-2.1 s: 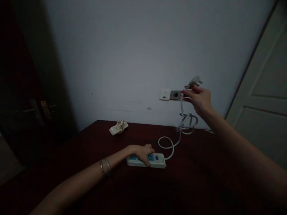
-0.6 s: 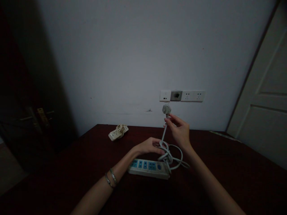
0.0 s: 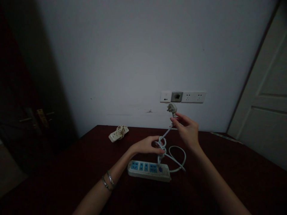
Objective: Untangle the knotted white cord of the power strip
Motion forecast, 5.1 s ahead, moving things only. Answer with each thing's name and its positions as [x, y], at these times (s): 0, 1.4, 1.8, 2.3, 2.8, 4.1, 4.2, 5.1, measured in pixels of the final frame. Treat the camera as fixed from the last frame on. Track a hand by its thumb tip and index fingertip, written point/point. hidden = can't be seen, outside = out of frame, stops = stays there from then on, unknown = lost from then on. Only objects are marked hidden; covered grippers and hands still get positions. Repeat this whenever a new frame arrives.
white power strip with blue sockets and knotted cord: [161, 150] [159, 145] [162, 145] [167, 146] [163, 146] [168, 150] [168, 150] [171, 143]
left hand: [165, 153]/[166, 146] [159, 149]/[162, 138] [161, 146]/[163, 137] [159, 147]/[158, 141] [159, 144]/[157, 142] [162, 150]/[162, 147] [161, 148]/[160, 146] [152, 144]/[148, 144]
right hand: [172, 119]/[174, 113] [172, 117]/[171, 117] [174, 117]/[176, 118] [185, 114]/[185, 113] [178, 117]/[178, 115] [172, 118]/[169, 120] [172, 118]/[169, 121] [199, 112]/[195, 116]

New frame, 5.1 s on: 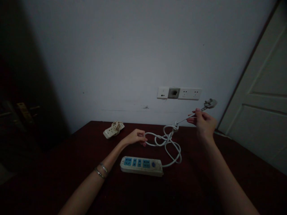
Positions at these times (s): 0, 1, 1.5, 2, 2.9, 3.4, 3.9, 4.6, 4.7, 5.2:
white power strip with blue sockets and knotted cord: [168, 139] [162, 147] [162, 148] [160, 148] [158, 148] [160, 150] [159, 148] stops
left hand: [149, 140]/[145, 140] [163, 140]/[167, 139] [167, 155]/[170, 149] [166, 157]/[164, 147] [163, 144]/[162, 131] [159, 144]/[164, 134] [157, 140]/[162, 133] [155, 137]/[161, 133] stops
right hand: [197, 109]/[193, 113] [172, 113]/[170, 118] [172, 114]/[171, 118] [168, 115]/[169, 120] [171, 114]/[171, 118] [171, 114]/[170, 119] [169, 116]/[168, 118] [164, 118]/[163, 117] stops

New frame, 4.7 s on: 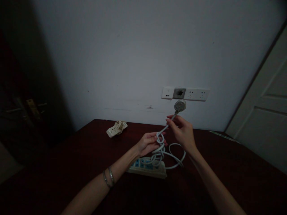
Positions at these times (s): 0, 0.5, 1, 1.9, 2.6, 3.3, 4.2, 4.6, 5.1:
white power strip with blue sockets and knotted cord: [160, 151] [160, 151] [159, 151] [163, 151] [156, 150] [160, 149] [161, 144] [165, 147] [163, 148]
left hand: [158, 138]/[165, 134] [158, 139]/[165, 134] [155, 133]/[163, 133] [160, 136]/[163, 137] [156, 129]/[159, 129] [160, 134]/[165, 139] [170, 149]/[163, 137] [169, 142]/[165, 133] [167, 144]/[163, 129]
right hand: [168, 120]/[167, 118] [167, 119]/[166, 118] [166, 120]/[165, 122] [162, 122]/[160, 122] [157, 127]/[155, 131] [160, 124]/[158, 125] [160, 124]/[159, 127] [164, 123]/[162, 124] [162, 124]/[161, 124]

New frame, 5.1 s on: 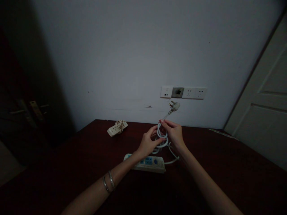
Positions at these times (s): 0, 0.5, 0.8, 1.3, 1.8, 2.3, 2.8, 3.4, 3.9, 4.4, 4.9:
white power strip with blue sockets and knotted cord: [162, 145] [159, 146] [160, 147] [161, 147] [161, 149] [161, 150] [160, 150] [157, 150] [156, 150] [157, 148] [156, 147]
left hand: [166, 140]/[161, 126] [164, 140]/[160, 126] [164, 141]/[161, 128] [166, 141]/[160, 126] [168, 142]/[162, 128] [168, 145]/[163, 130] [167, 145]/[162, 132] [165, 141]/[160, 128] [164, 139]/[158, 130] [161, 138]/[161, 128] [157, 130]/[159, 131]
right hand: [161, 121]/[160, 122] [159, 123]/[157, 125] [159, 124]/[158, 126] [157, 124]/[157, 125] [164, 119]/[162, 116] [169, 118]/[168, 115] [167, 119]/[166, 117] [159, 125]/[159, 123] [159, 126]/[159, 127] [162, 123]/[162, 124] [160, 125]/[160, 126]

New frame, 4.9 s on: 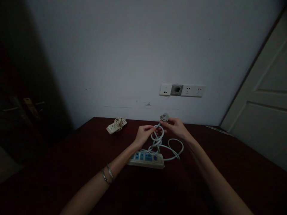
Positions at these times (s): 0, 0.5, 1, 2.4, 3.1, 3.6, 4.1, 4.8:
left hand: [157, 128]/[158, 128] [160, 131]/[162, 129] [158, 129]/[161, 130] [155, 132]/[157, 129] [154, 131]/[157, 133] [154, 132]/[155, 137] [155, 133]/[153, 138] [153, 133]/[151, 135]
right hand: [160, 122]/[160, 123] [160, 123]/[160, 124] [160, 131]/[159, 130] [163, 134]/[156, 129] [162, 131]/[158, 129] [160, 125]/[159, 134] [160, 129]/[159, 133] [160, 127]/[159, 129]

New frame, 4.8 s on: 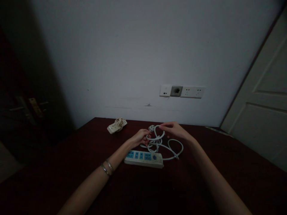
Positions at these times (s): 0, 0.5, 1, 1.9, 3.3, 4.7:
left hand: [152, 133]/[151, 134] [145, 120]/[143, 121] [134, 111]/[135, 112] [143, 82]/[143, 85] [142, 112]/[142, 110] [143, 136]/[145, 135]
right hand: [159, 126]/[159, 129] [159, 131]/[158, 132] [155, 138]/[153, 138] [158, 139]/[155, 140] [157, 141]/[153, 141] [155, 138]/[152, 139]

